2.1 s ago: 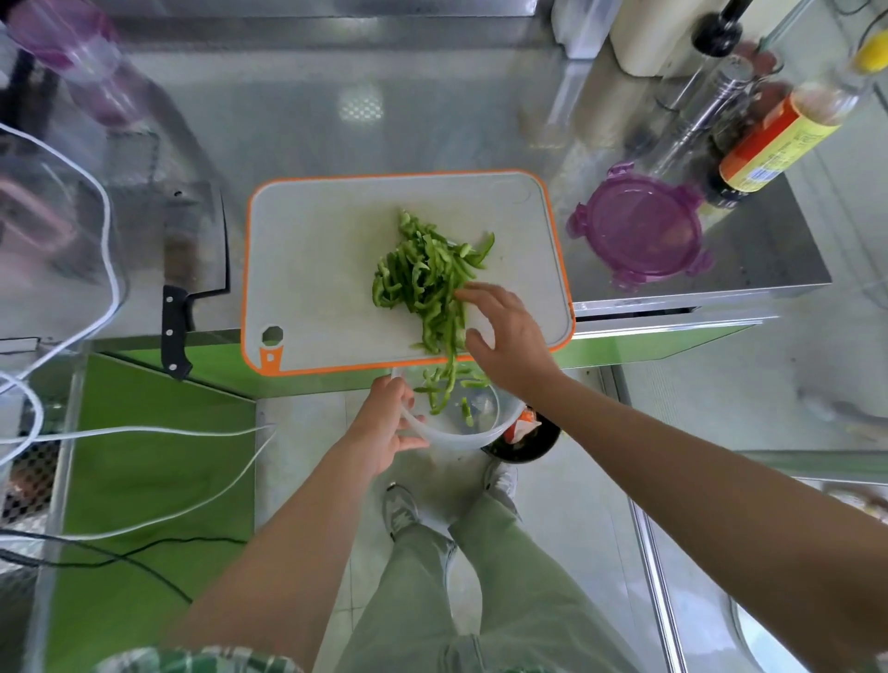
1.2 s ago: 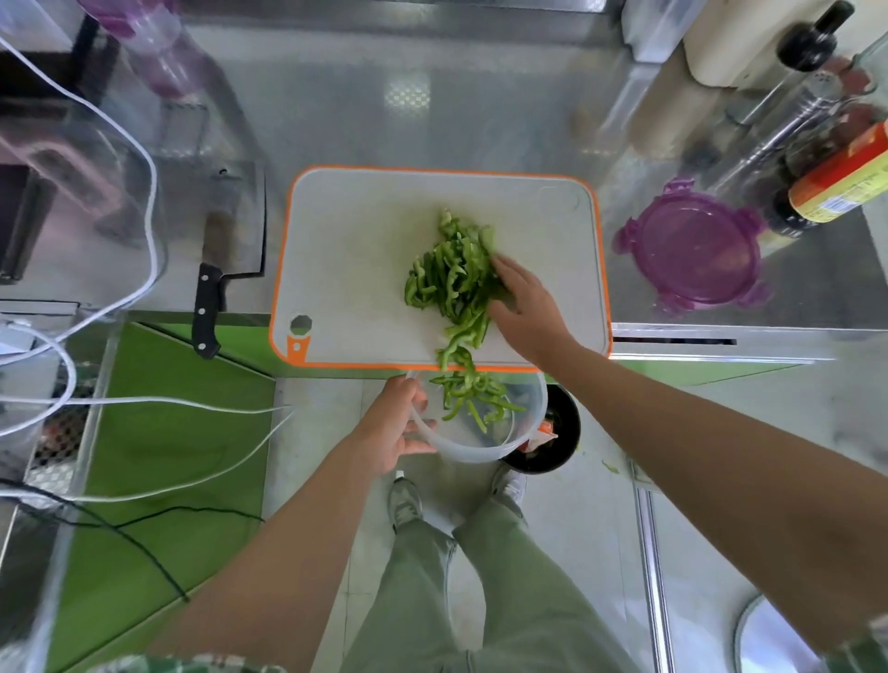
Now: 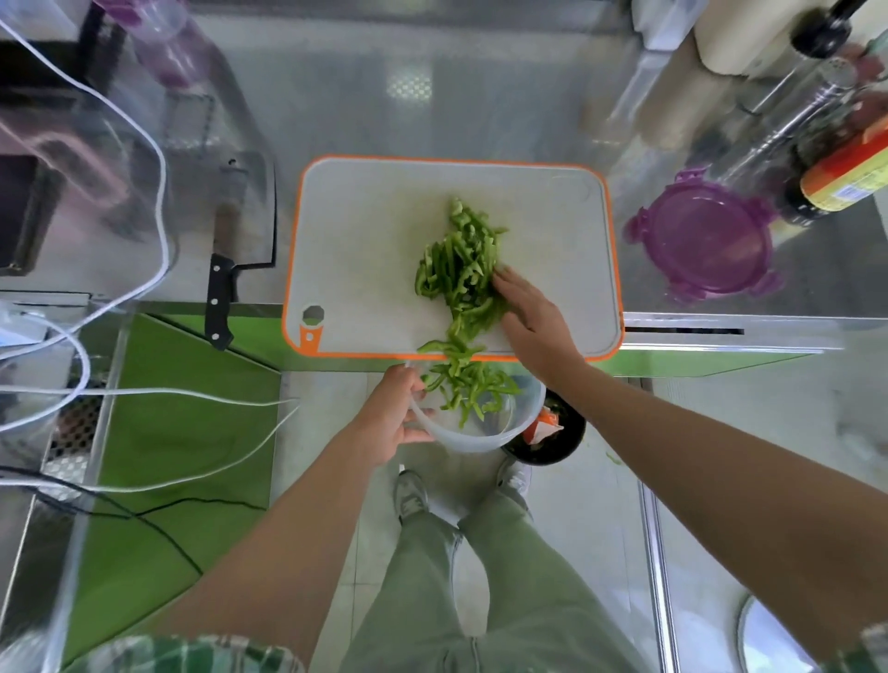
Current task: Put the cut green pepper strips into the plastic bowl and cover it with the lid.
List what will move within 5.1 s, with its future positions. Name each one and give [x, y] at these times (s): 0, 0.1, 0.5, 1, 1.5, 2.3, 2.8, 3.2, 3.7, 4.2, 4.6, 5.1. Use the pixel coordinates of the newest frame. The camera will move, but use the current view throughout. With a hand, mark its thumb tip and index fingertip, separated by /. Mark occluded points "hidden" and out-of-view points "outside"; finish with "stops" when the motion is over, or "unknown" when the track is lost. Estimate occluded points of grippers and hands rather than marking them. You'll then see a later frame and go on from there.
green pepper strips: [462, 280] [464, 284] [464, 274] [455, 280] [453, 279] [450, 335] [448, 280] [442, 335] [449, 384] [429, 387] [420, 391] [411, 392]
clear plastic bowl: [476, 404] [474, 404] [473, 404] [472, 401] [467, 404] [465, 403] [465, 400] [462, 400] [462, 400] [441, 401] [428, 398] [425, 400]
left hand: [417, 387]/[426, 378] [417, 387]/[427, 378] [418, 384]/[426, 381] [411, 381]/[424, 373] [412, 375]/[424, 373] [407, 384]/[424, 371] [407, 379]/[418, 376] [404, 379]/[414, 377] [405, 377]/[416, 375] [384, 378]/[398, 373] [367, 380]/[382, 373] [370, 379]/[382, 376]
right hand: [509, 319]/[492, 279] [505, 341]/[483, 305] [498, 327]/[470, 322] [497, 303]/[480, 282] [482, 331]/[454, 332] [487, 347]/[459, 329] [477, 248]/[465, 218] [470, 309]/[446, 294] [466, 287]/[444, 264] [466, 344]/[436, 340] [420, 271]/[410, 232] [429, 353]/[401, 353]

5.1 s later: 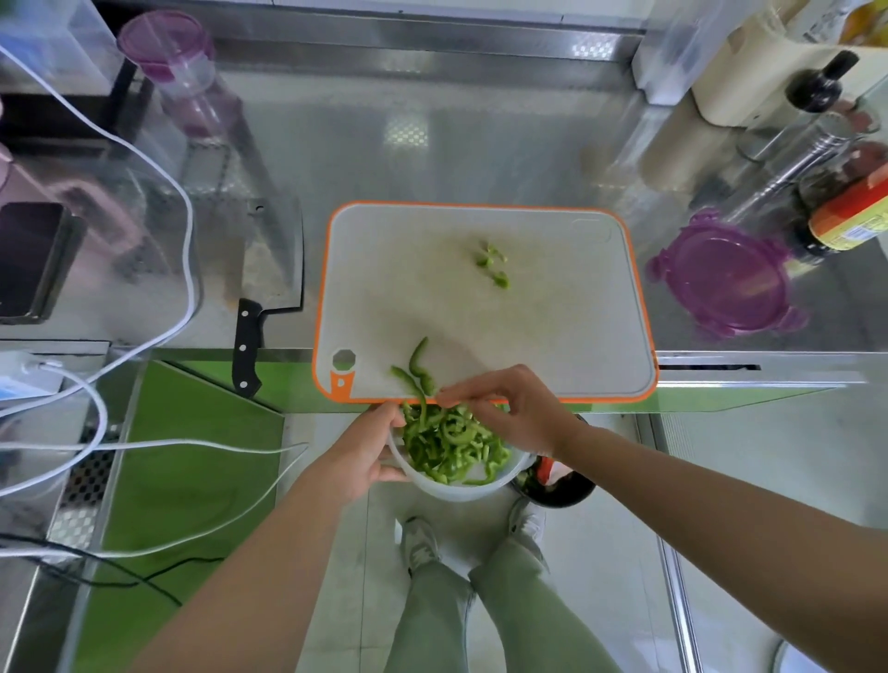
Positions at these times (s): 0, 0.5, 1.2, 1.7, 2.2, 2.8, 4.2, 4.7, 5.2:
green pepper strips: [452, 440] [471, 438] [473, 441] [470, 441] [471, 442] [465, 444] [455, 447] [426, 457] [430, 449]
clear plastic bowl: [459, 445] [477, 446] [479, 446] [478, 446] [478, 448] [473, 449] [464, 453] [440, 459] [442, 456]
left hand: [401, 425]/[413, 422] [419, 427]/[425, 422] [420, 426]/[430, 419] [419, 426]/[431, 419] [419, 425]/[429, 418] [419, 424]/[431, 419] [407, 434]/[419, 430] [388, 436]/[398, 434] [391, 437]/[402, 430]
right hand: [471, 398]/[439, 398] [472, 354]/[449, 360] [484, 300]/[467, 276] [490, 285]/[489, 257] [478, 306]/[472, 276] [469, 370]/[446, 372] [452, 373]/[425, 354] [438, 431]/[406, 424] [450, 420]/[419, 411]

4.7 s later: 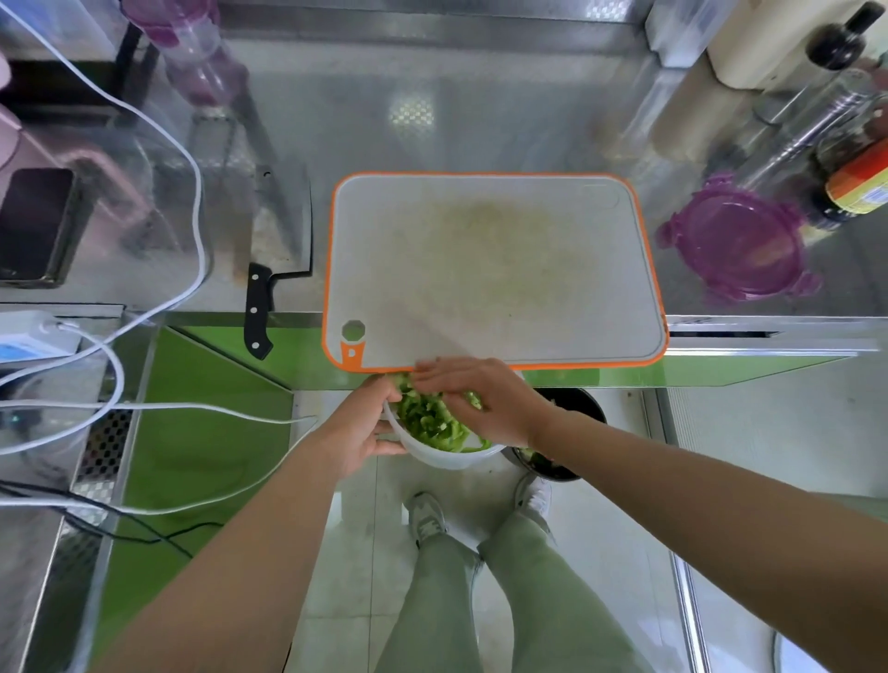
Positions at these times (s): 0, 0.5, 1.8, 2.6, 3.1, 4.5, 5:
green pepper strips: [434, 419] [438, 413] [471, 479] [614, 245] [661, 222] stops
clear plastic bowl: [448, 420] [451, 418] [470, 441] [544, 281] [536, 272] [565, 267] [566, 268]
purple clip-on lid: [738, 243] [738, 243] [738, 243] [738, 243] [738, 243] [589, 153] [564, 261]
left hand: [397, 398]/[407, 397] [400, 400]/[410, 394] [406, 420]/[416, 416] [510, 242]/[504, 249] [492, 238]/[481, 245] [481, 191]/[530, 245] [544, 260]/[523, 266]
right hand: [446, 391]/[415, 385] [459, 378]/[428, 371] [476, 371]/[471, 371] [623, 259]/[620, 283] [653, 253]/[648, 250] [714, 126]/[728, 87] [636, 243]/[653, 238]

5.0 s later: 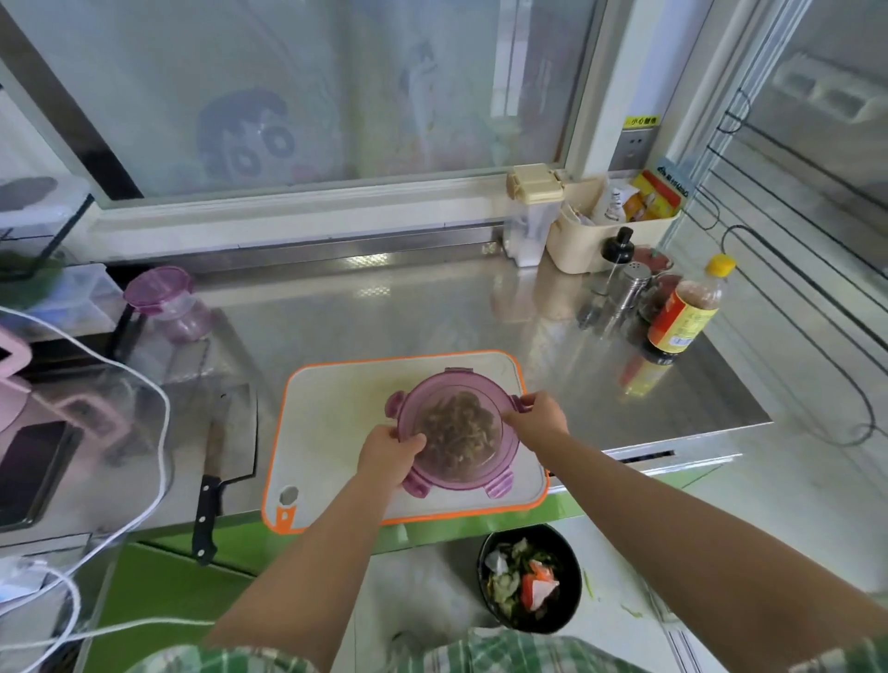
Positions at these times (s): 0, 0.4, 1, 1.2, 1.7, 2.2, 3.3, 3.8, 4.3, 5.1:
green pepper strips: [457, 433] [457, 433] [457, 433] [457, 433] [476, 416] [457, 416] [448, 428] [448, 428] [443, 430] [586, 386]
clear plastic bowl: [458, 436] [458, 436] [458, 436] [458, 436] [456, 435] [442, 430] [448, 432] [448, 432] [441, 430] [593, 385]
purple clip-on lid: [458, 429] [458, 428] [459, 428] [460, 427] [456, 427] [441, 424] [448, 428] [448, 427] [441, 425] [598, 372]
left hand: [428, 440]/[416, 444] [427, 437]/[410, 437] [488, 471]/[427, 386] [486, 472]/[427, 386] [475, 460]/[434, 378] [476, 443]/[413, 375] [444, 438]/[386, 398] [444, 438]/[380, 392] [421, 423]/[389, 417] [485, 500]/[471, 428]
right hand: [501, 411]/[518, 402] [503, 412]/[515, 403] [502, 400]/[514, 400] [483, 403]/[515, 398] [487, 412]/[513, 420] [463, 397]/[488, 401] [436, 401]/[449, 370] [434, 400]/[450, 375] [453, 403]/[490, 398] [601, 379]/[602, 423]

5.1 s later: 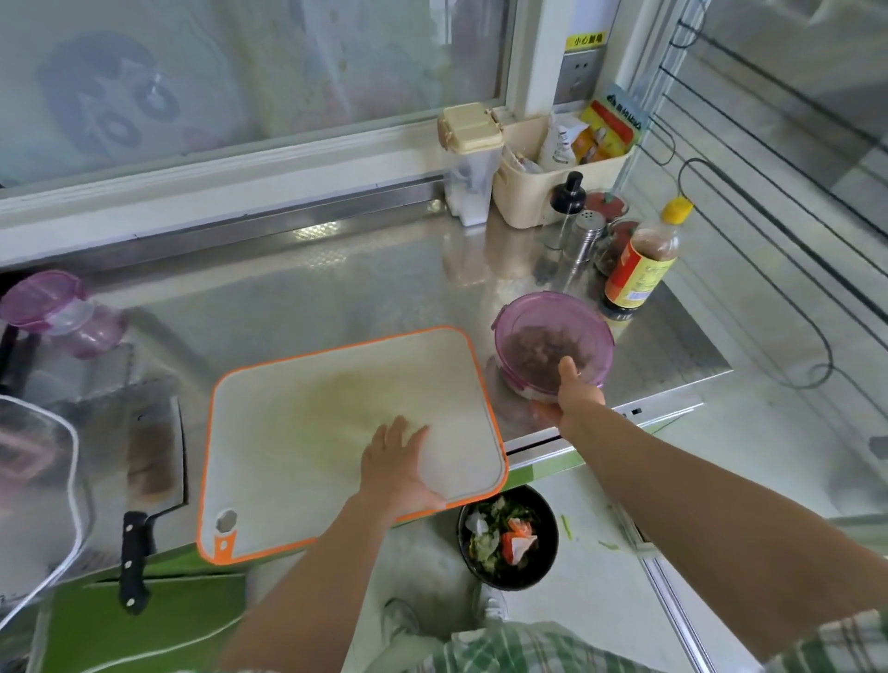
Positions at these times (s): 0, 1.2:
orange-rimmed white cutting board: [350, 440] [346, 406]
left hand: [443, 496]/[423, 419] [363, 483]/[346, 419]
right hand: [557, 349]/[563, 392] [434, 457]/[401, 418]

